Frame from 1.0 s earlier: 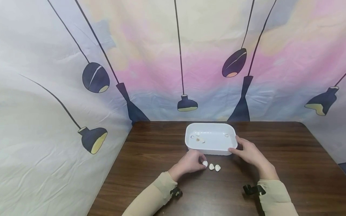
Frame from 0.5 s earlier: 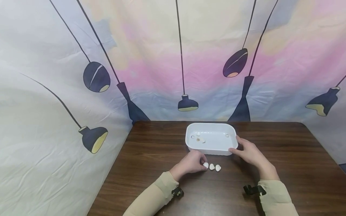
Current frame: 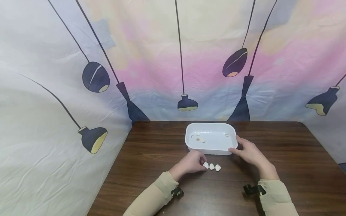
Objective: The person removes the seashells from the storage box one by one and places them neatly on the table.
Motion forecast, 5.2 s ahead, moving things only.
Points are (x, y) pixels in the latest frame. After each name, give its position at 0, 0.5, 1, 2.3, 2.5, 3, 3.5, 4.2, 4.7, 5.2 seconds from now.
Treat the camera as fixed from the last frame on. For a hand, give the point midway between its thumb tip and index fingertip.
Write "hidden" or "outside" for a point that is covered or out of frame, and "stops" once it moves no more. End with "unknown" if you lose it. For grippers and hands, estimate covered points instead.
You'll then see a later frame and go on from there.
left hand: (202, 168) (202, 167) (202, 166) (195, 133) (195, 133) (195, 134) (195, 135) stops

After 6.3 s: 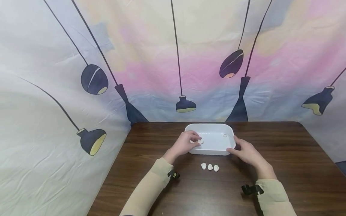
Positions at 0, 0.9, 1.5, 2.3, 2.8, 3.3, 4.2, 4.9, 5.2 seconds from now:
white seashell: (200, 142) (199, 157) (197, 164) stops
left hand: (197, 142) (196, 158) (195, 166) (195, 166) (194, 166) (194, 166) (195, 166) (194, 165) (195, 158)

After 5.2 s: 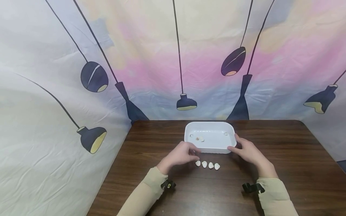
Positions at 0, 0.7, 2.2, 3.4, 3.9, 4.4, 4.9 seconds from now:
small white seashell: (202, 139) (202, 139) (202, 140) (203, 140) (203, 139) (203, 138) (201, 128)
left hand: (196, 156) (196, 136) (198, 139) (199, 139) (200, 139) (199, 138) (200, 129)

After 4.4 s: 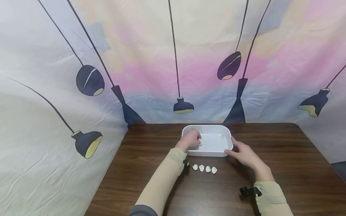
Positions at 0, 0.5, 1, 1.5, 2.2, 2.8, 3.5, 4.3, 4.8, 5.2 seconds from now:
small white seashell: (200, 141) (198, 131) (190, 138) (189, 155) (189, 167) stops
left hand: (196, 141) (197, 132) (189, 139) (186, 156) (185, 168) (185, 167) (186, 167) (185, 161) (190, 150) (192, 145)

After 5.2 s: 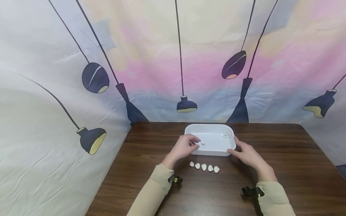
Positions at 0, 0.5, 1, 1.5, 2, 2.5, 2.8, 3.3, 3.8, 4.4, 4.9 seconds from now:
tiny white seashell: (203, 143) (203, 143) (203, 143) hidden hidden hidden hidden hidden (204, 137) (194, 137) (186, 148)
left hand: (195, 144) (198, 143) (198, 144) (199, 144) (199, 145) (200, 145) (200, 145) (200, 145) (201, 138) (193, 137) (183, 149)

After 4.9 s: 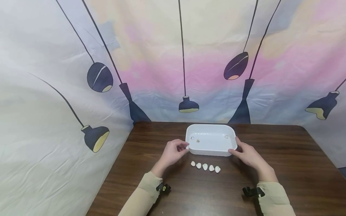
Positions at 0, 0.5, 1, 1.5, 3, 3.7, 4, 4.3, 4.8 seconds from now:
tiny white seashell: (188, 147) (187, 161) (187, 164) (189, 163) (189, 163) (189, 162) (189, 162) (189, 162) hidden
left hand: (184, 148) (184, 162) (184, 166) (186, 165) (185, 163) (194, 136) (194, 135) (195, 136) (197, 135)

